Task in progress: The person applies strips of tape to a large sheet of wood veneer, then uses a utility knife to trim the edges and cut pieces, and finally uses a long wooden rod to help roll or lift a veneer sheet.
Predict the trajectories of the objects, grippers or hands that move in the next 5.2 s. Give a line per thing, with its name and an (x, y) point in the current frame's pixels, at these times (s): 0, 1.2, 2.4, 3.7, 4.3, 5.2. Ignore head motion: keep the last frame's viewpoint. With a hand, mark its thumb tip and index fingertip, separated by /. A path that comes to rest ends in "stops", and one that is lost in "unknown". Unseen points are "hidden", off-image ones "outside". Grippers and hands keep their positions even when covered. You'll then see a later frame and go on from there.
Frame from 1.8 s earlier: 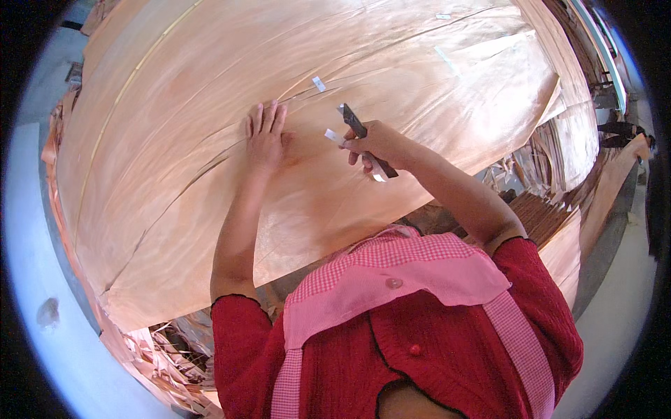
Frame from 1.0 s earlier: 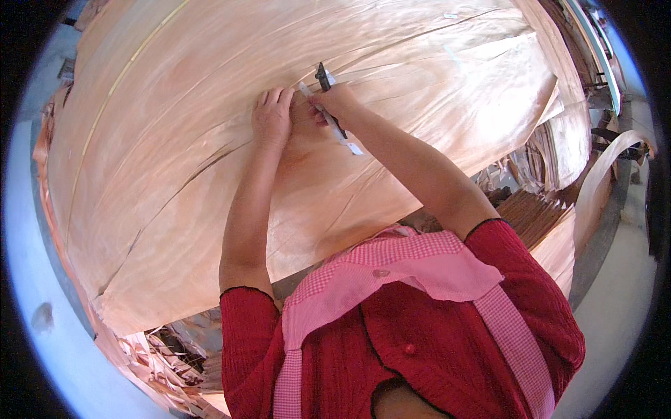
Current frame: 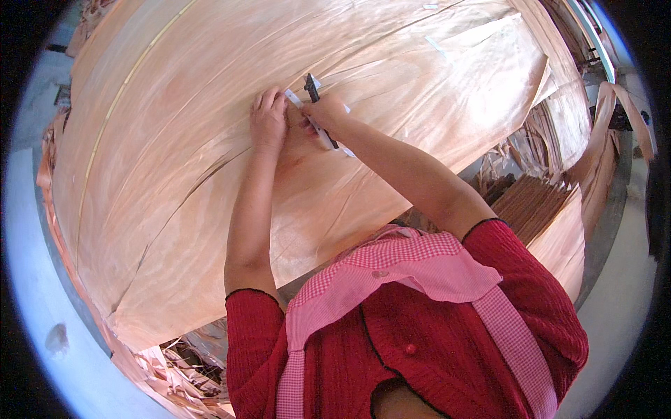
black utility knife: (320, 109) (413, 119) (394, 104) (282, 177) (280, 176) (269, 165)
short white tape strip: (316, 125) (389, 110) (376, 96) (264, 157) (264, 155) (241, 151)
left hand: (285, 102)/(284, 94) (359, 102)/(343, 71) (367, 115)/(377, 100) (239, 187)/(220, 164) (238, 178)/(223, 155) (237, 177)/(231, 157)
right hand: (301, 111)/(305, 117) (391, 114)/(393, 118) (387, 111)/(392, 117) (266, 165)/(264, 162) (265, 163)/(263, 160) (247, 158)/(250, 161)

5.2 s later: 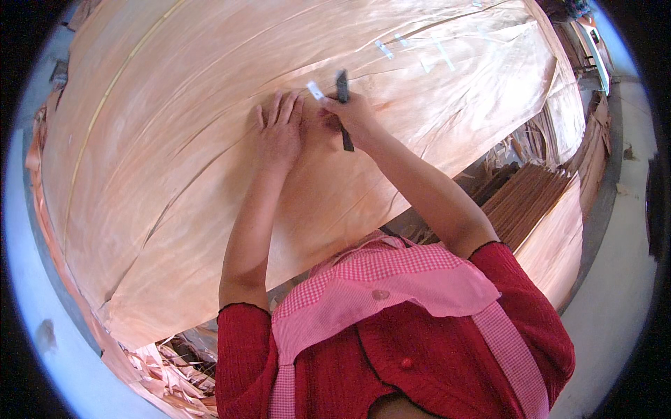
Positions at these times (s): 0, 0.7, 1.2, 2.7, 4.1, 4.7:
black utility knife: (345, 110) (331, 103) (361, 131) (130, 309) (86, 274) (86, 274)
short white tape strip: (316, 91) (302, 90) (307, 95) hidden hidden hidden
left hand: (301, 121)/(299, 98) (308, 119)/(303, 96) (314, 123)/(319, 102) (180, 372)/(172, 367) (102, 307)/(99, 300) (107, 294)/(108, 286)
right hand: (323, 99)/(322, 104) (310, 97)/(310, 103) (339, 121)/(342, 127) (127, 315)/(119, 312) (97, 308)/(88, 305) (122, 328)/(122, 326)

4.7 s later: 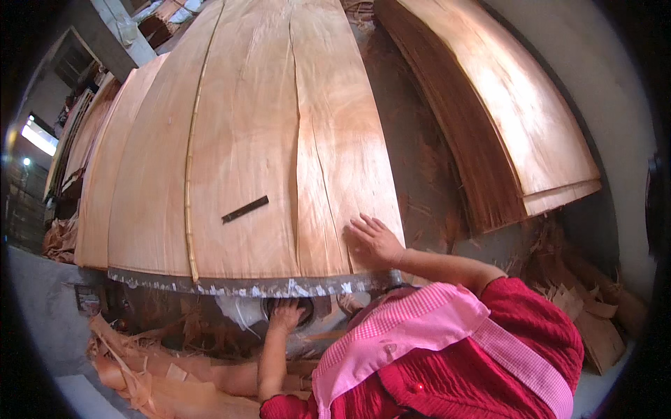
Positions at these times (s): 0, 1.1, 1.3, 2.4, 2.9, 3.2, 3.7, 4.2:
left hand: (303, 310)/(295, 295) (314, 165)/(313, 150) (314, 170)/(311, 154) (355, 293)/(337, 258) (342, 212)/(326, 188) (348, 237)/(328, 208) (355, 250)/(331, 223) (344, 253)/(327, 226)
right hand: (358, 250)/(351, 225) (356, 252)/(355, 223) (348, 203)/(343, 181) (303, 137)/(307, 122) (304, 136)/(307, 118) (304, 137)/(306, 121) (307, 134)/(309, 118) (309, 133)/(310, 118)

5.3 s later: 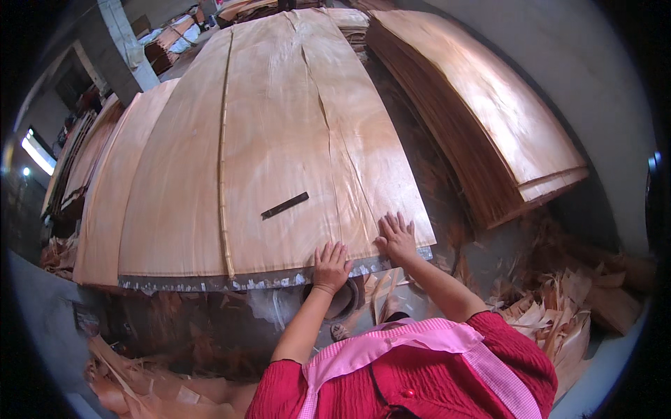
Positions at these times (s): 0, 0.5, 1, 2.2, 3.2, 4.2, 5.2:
long white tape strip: hidden hidden hidden hidden (226, 348) (458, 215) (375, 162)
left hand: (349, 262)/(345, 247) (303, 342)/(298, 333) (280, 303)/(276, 306) (327, 312)/(319, 301) (196, 352)/(196, 355) (450, 213)/(448, 210) (363, 213)/(339, 210)
right hand: (378, 237)/(383, 217) (387, 269)/(382, 254) (328, 315)/(327, 309) (341, 315)/(346, 313) (337, 328)/(325, 298) (462, 224)/(451, 219) (352, 173)/(353, 179)

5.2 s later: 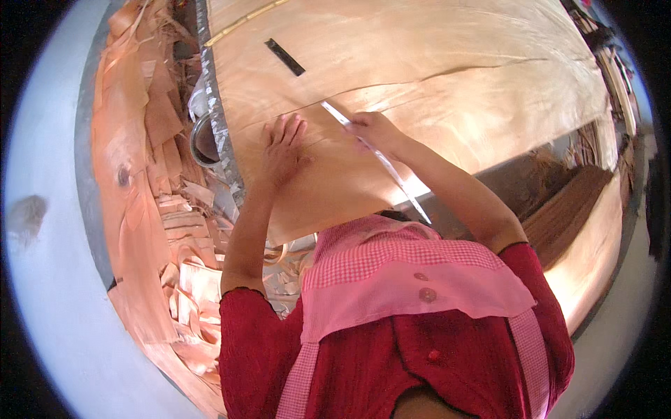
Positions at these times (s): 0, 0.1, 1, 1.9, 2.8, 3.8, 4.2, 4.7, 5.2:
long white tape strip: (382, 158) (373, 151) (370, 148) (404, 151) (444, 145) (500, 128) (493, 121) (486, 123) (524, 111)
left hand: (312, 156)/(304, 123) (310, 155)/(302, 123) (301, 116)/(291, 96) (318, 133)/(310, 117) (398, 96)/(398, 80) (460, 112)/(459, 89) (448, 86)/(441, 71) (449, 90)/(445, 75) (497, 99)/(493, 77)
right hand: (350, 126)/(347, 131) (339, 106)/(332, 110) (351, 96)/(341, 98) (369, 111)/(371, 115) (408, 84)/(410, 98) (491, 86)/(482, 85) (483, 84)/(476, 87) (455, 80)/(458, 90) (521, 73)/(514, 73)

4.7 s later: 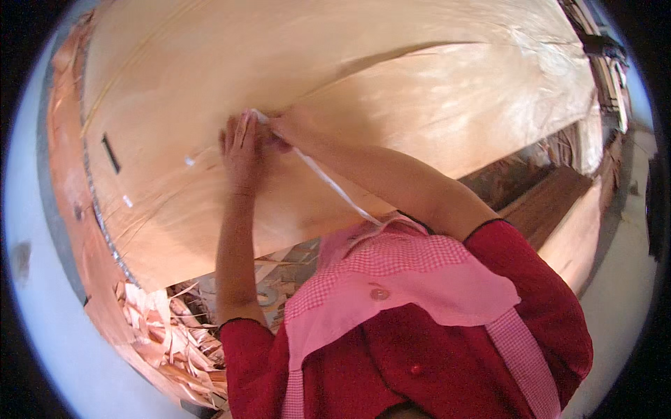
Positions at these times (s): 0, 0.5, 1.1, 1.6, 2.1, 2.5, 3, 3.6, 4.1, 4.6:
long white tape strip: (318, 170) (399, 137) (401, 137) (389, 129) (444, 109) (431, 102) (440, 103) (424, 101) (427, 105) (446, 63)
left hand: (258, 138)/(250, 118) (335, 132)/(324, 100) (349, 132)/(343, 96) (345, 113)/(333, 86) (381, 71)/(370, 49) (371, 71)/(364, 54) (367, 64)/(363, 63) (368, 61)/(363, 55) (383, 76)/(376, 59) (395, 69)/(385, 48)
right hand: (264, 122)/(270, 134) (400, 73)/(388, 74) (368, 80)/(364, 91) (339, 90)/(347, 101) (439, 59)/(430, 60) (428, 54)/(416, 55) (434, 56)/(422, 56) (382, 67)/(390, 77) (384, 65)/(390, 76) (435, 49)/(431, 56)

